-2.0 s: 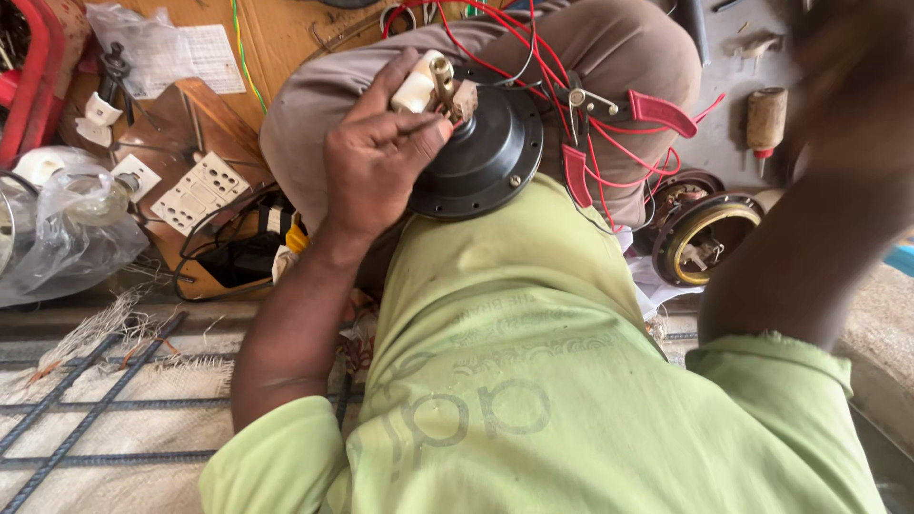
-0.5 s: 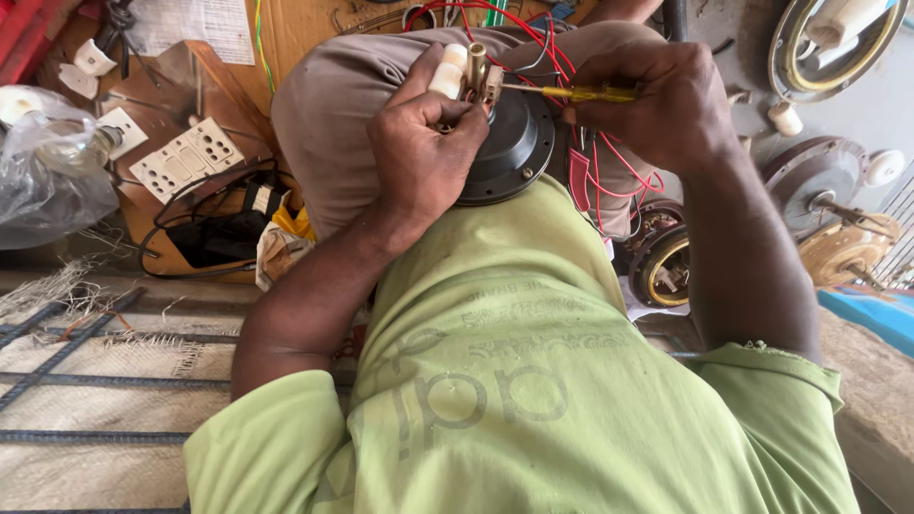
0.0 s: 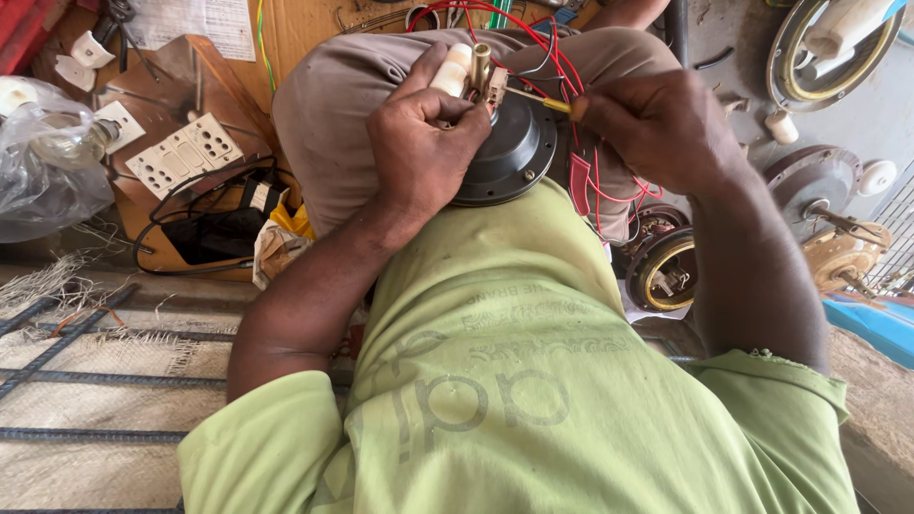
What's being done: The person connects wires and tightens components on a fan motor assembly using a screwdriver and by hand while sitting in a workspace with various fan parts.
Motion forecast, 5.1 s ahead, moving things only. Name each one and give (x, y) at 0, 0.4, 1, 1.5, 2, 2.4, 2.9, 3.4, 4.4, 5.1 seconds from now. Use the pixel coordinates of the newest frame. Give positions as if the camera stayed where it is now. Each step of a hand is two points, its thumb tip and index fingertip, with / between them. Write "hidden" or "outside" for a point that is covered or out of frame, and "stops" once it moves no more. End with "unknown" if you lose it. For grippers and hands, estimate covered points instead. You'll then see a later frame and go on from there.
yellow screwdriver: (564, 107) (577, 104) (554, 121) (550, 116) (545, 119) (538, 118) (555, 121) (545, 121) (540, 106) (549, 72)
left hand: (478, 111)/(468, 111) (477, 110)/(465, 112) (483, 111)/(474, 107) (471, 104)/(470, 91) (471, 103)/(472, 92) (473, 104)/(473, 91) (473, 104)/(474, 92) (470, 105)/(471, 93) (467, 102)/(469, 95) (424, 124)/(409, 110)
right hand: (579, 106)/(583, 107) (578, 114)/(581, 98) (570, 128)/(562, 128) (554, 119)/(562, 114) (550, 117)/(553, 127) (549, 121)/(568, 136) (557, 128)/(559, 112) (544, 122)/(544, 107) (548, 121)/(553, 101) (511, 115)/(528, 50)

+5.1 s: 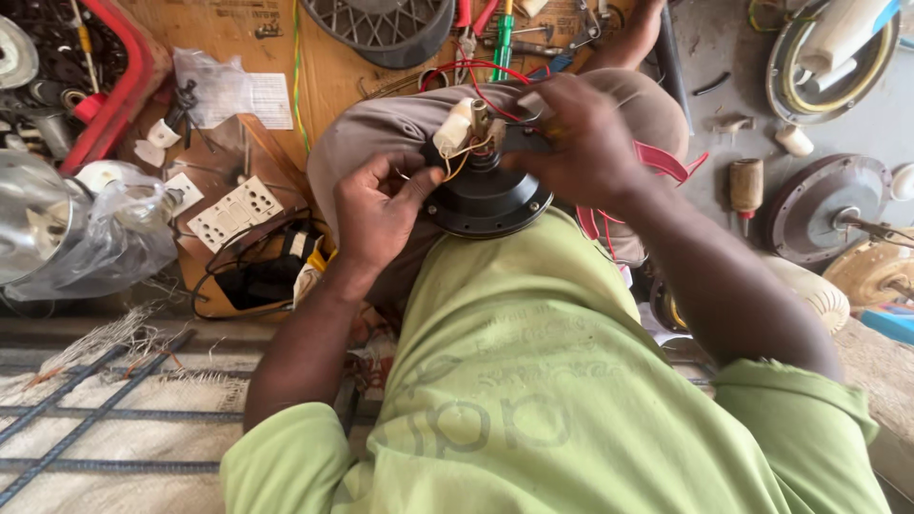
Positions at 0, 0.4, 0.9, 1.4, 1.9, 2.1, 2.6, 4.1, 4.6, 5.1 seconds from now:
yellow screwdriver: (546, 117) (528, 127) (485, 185) (568, 176) (568, 210) (568, 205) (579, 197) (577, 196) (594, 168) (588, 188)
left hand: (438, 171)/(425, 160) (430, 176)/(418, 159) (416, 167)/(415, 154) (477, 177)/(483, 159) (510, 189)/(512, 172) (515, 186)/(518, 171) (525, 178)/(536, 158) (517, 176)/(528, 166) (512, 170)/(520, 160) (523, 168)/(520, 163)
right hand: (515, 157)/(524, 100) (488, 131)/(504, 113) (456, 192)/(458, 164) (519, 185)/(523, 175) (546, 203)/(533, 185) (549, 189)/(531, 176) (552, 185)/(551, 171) (538, 178)/(542, 165) (542, 191)/(542, 144) (532, 173)/(541, 151)

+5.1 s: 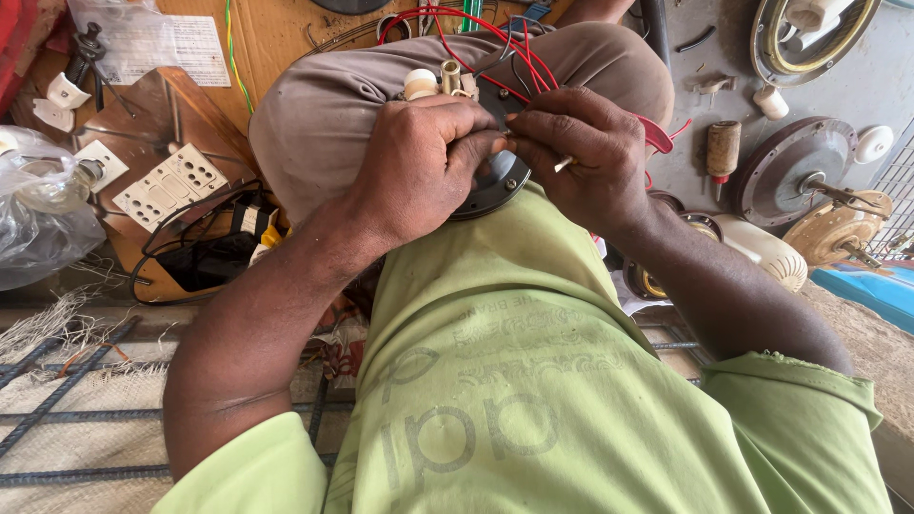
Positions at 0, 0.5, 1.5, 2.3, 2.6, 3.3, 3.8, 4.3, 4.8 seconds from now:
yellow screwdriver: (567, 161) (566, 139) (571, 157) (567, 160) (565, 157) (578, 118) (567, 135) (559, 169) (556, 130)
left hand: (497, 140)/(494, 134) (488, 133)/(487, 138) (498, 132)/(485, 128) (513, 137)/(520, 128) (514, 139)/(516, 142) (494, 143)/(501, 135) (495, 151)/(500, 144) (495, 154)/(503, 138) (490, 143)/(500, 129)
right hand: (507, 144)/(516, 120) (498, 160)/(504, 112) (533, 149)/(528, 132) (528, 140)/(526, 121) (533, 138)/(531, 125) (541, 122)/(528, 131) (525, 146)/(519, 140) (518, 155)/(517, 137) (528, 136)/(527, 140)

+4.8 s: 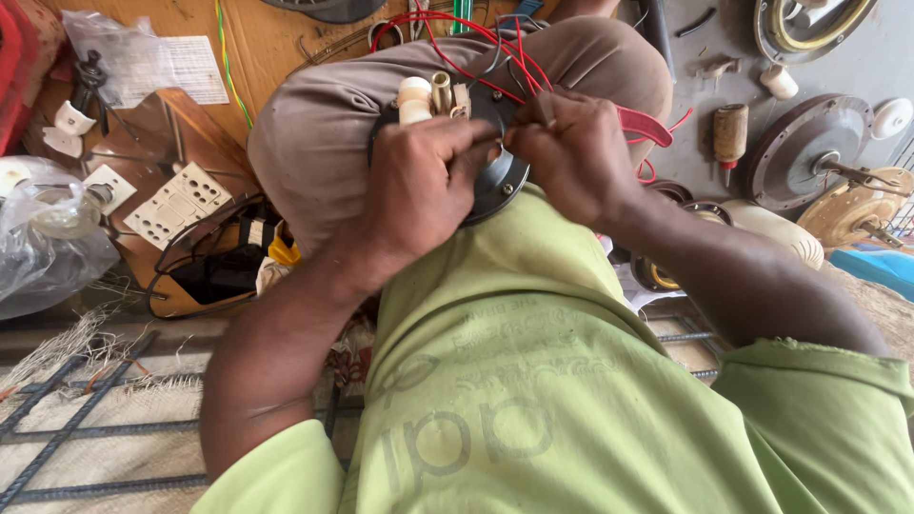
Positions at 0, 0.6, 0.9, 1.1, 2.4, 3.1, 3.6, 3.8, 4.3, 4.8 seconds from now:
black fan motor with white capacitor: (460, 146) (460, 145) (465, 147) (455, 165) (433, 164) (475, 152) stops
yellow screwdriver: (551, 126) (543, 90) (570, 75) hidden hidden (559, 113) (544, 111) (528, 115) (556, 89) (538, 121)
left hand: (484, 145)/(493, 131) (479, 122)/(484, 108) (478, 116)/(478, 106) (452, 129)/(461, 104) (415, 139)/(425, 115) (471, 131)/(470, 113) (475, 127)/(475, 111) (477, 132)/(481, 112) (471, 125)/(470, 107) (465, 138)/(469, 119)
right hand: (523, 133)/(523, 138) (522, 74)/(512, 104) (523, 79)/(521, 61) (472, 113)/(466, 99) (439, 144)/(438, 129) (511, 120)/(506, 99) (502, 113)/(500, 96) (496, 100)/(504, 86) (505, 101)/(488, 110) (493, 109)/(500, 105)

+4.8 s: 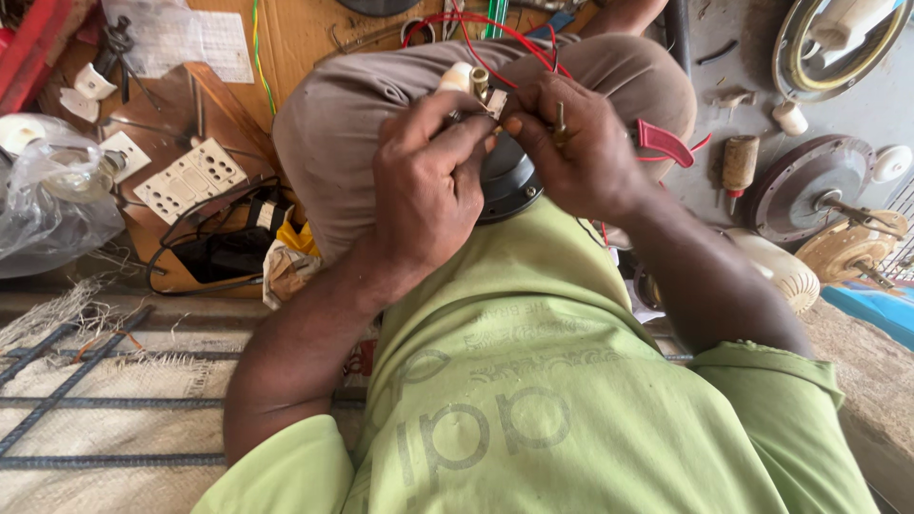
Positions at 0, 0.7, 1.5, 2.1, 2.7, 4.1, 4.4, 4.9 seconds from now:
yellow screwdriver: (560, 131) (536, 161) (563, 155) (545, 158) (554, 146) (543, 154) stops
left hand: (486, 141)/(492, 123) (464, 162)/(463, 142) (467, 147)/(462, 129) (454, 142)/(452, 140) (467, 147)/(460, 150) (476, 133)/(466, 130) stops
right hand: (517, 115)/(522, 111) (537, 178)/(541, 155) (564, 174)/(562, 149) (555, 164)/(550, 148) (559, 144)/(567, 128) (549, 151)/(555, 164) (545, 144)/(552, 151) (544, 155)/(551, 151)

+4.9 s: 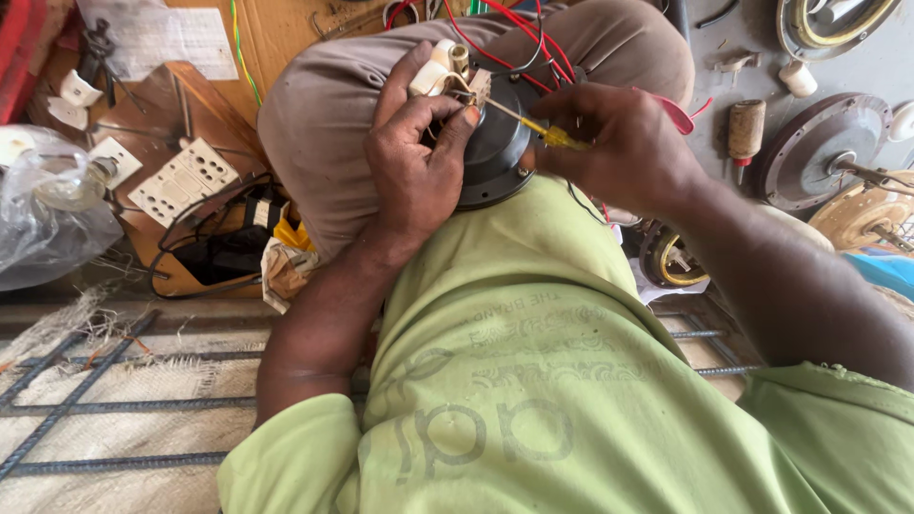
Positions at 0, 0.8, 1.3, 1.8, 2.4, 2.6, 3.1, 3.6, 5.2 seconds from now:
black fan motor with white capacitor: (480, 143) (484, 138) (486, 139) (487, 133) (483, 138) (479, 135) (458, 17) outside outside
yellow screwdriver: (546, 133) (540, 125) (541, 110) (546, 113) (539, 112) (630, 22) outside outside outside
left hand: (471, 114)/(460, 110) (469, 115)/(457, 108) (467, 114)/(459, 107) (474, 113)/(461, 107) (475, 119)/(449, 97) (505, 101)/(443, 35) (458, 36)/outside outside (363, 24)/(374, 27)
right hand: (540, 132)/(547, 128) (544, 114)/(549, 128) (549, 126)/(554, 105) (549, 125)/(553, 104) (555, 117)/(556, 107) (618, 46)/(601, 37) outside outside outside

